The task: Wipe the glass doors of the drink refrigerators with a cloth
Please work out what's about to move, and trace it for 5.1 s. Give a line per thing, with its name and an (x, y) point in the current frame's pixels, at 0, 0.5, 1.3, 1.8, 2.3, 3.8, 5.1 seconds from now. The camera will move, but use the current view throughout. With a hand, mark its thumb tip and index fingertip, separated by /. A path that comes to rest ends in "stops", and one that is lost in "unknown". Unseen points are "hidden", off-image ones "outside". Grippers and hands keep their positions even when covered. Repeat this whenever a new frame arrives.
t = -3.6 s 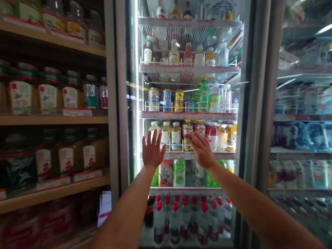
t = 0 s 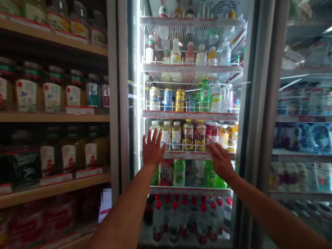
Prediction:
small beige cleaning cloth: (211, 147) (210, 164) (198, 158) (169, 157) (171, 139) (170, 150) (178, 150)
right hand: (216, 156)/(210, 148) (220, 169)/(213, 162) (206, 162)/(199, 155) (178, 161)/(166, 156) (173, 151)/(168, 138) (201, 153)/(201, 142) (201, 153)/(202, 142)

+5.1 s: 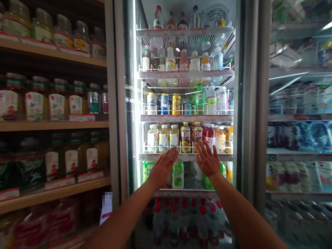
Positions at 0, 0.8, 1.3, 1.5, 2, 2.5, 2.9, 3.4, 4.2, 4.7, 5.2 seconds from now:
small beige cleaning cloth: (173, 153) (170, 134) (173, 139) (184, 160) (163, 140) (165, 137) (179, 136) (168, 140) (166, 146) (170, 137) (172, 131)
left hand: (165, 161)/(175, 151) (170, 151)/(176, 139) (176, 158)/(179, 144) (179, 170)/(188, 161) (166, 157)/(169, 145) (169, 154)/(172, 142) (178, 152)/(184, 141) (165, 155)/(173, 148) (172, 161)/(173, 149) (176, 155)/(178, 143) (178, 149)/(180, 137)

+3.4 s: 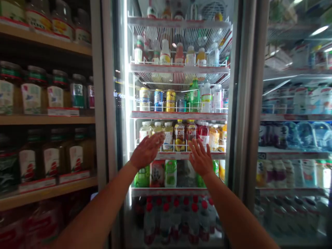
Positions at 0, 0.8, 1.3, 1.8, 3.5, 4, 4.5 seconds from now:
small beige cleaning cloth: (160, 138) (158, 144) (162, 135) (164, 128) (177, 148) (181, 134) (183, 133)
left hand: (157, 153)/(165, 146) (164, 160)/(165, 148) (168, 153)/(171, 141) (170, 147)/(173, 135) unknown
right hand: (190, 153)/(190, 143) (190, 154)/(190, 143) (190, 154)/(190, 143) (191, 154)/(189, 143) (181, 157)/(173, 146) (186, 141)/(180, 130) (186, 144)/(182, 132)

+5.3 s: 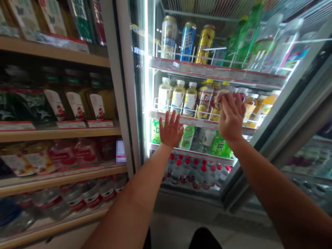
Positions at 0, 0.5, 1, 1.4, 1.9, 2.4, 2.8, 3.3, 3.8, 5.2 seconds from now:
small beige cleaning cloth: (223, 98) (222, 99) (214, 111) (226, 106) (221, 113) (207, 128) (226, 113) (223, 128) (201, 140) (196, 146)
right hand: (219, 117)/(218, 102) (217, 117)/(216, 102) (214, 124)/(212, 110) (221, 121)/(220, 107) (219, 127)/(218, 113) (212, 139)/(206, 127) (223, 129)/(222, 116) (223, 139)/(221, 127) (213, 144)/(205, 134) (206, 147)/(196, 140)

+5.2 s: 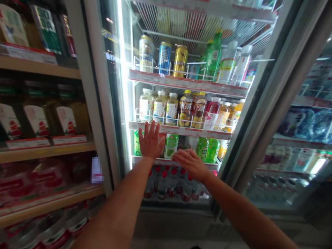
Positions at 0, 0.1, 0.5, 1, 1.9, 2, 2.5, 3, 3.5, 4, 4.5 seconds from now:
small beige cleaning cloth: (178, 156) (180, 147) (180, 156) (204, 150) (211, 135) (192, 146) (189, 104) (180, 111) (185, 108) (191, 104) (229, 78)
right hand: (188, 156)/(178, 150) (190, 153)/(179, 147) (192, 156)/(181, 150) (214, 155)/(207, 146) (205, 144)/(209, 133) (191, 152)/(192, 142) (188, 111)/(191, 97) (183, 121)/(179, 110) (184, 119)/(180, 107) (188, 118)/(186, 104) (217, 94)/(218, 75)

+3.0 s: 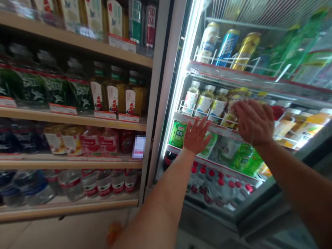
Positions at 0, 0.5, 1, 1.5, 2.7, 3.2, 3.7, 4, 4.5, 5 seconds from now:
small beige cleaning cloth: (239, 108) (251, 105) (260, 102) outside hidden (252, 84) (251, 76) (250, 115) (251, 113) (256, 90)
right hand: (241, 119)/(238, 107) (244, 118)/(244, 103) (250, 117)/(255, 100) (308, 93)/(322, 68) (280, 121)/(290, 104) (275, 128)/(288, 112) (277, 129)/(290, 113) (278, 129)/(291, 113) (278, 130)/(293, 113) (279, 130)/(297, 114)

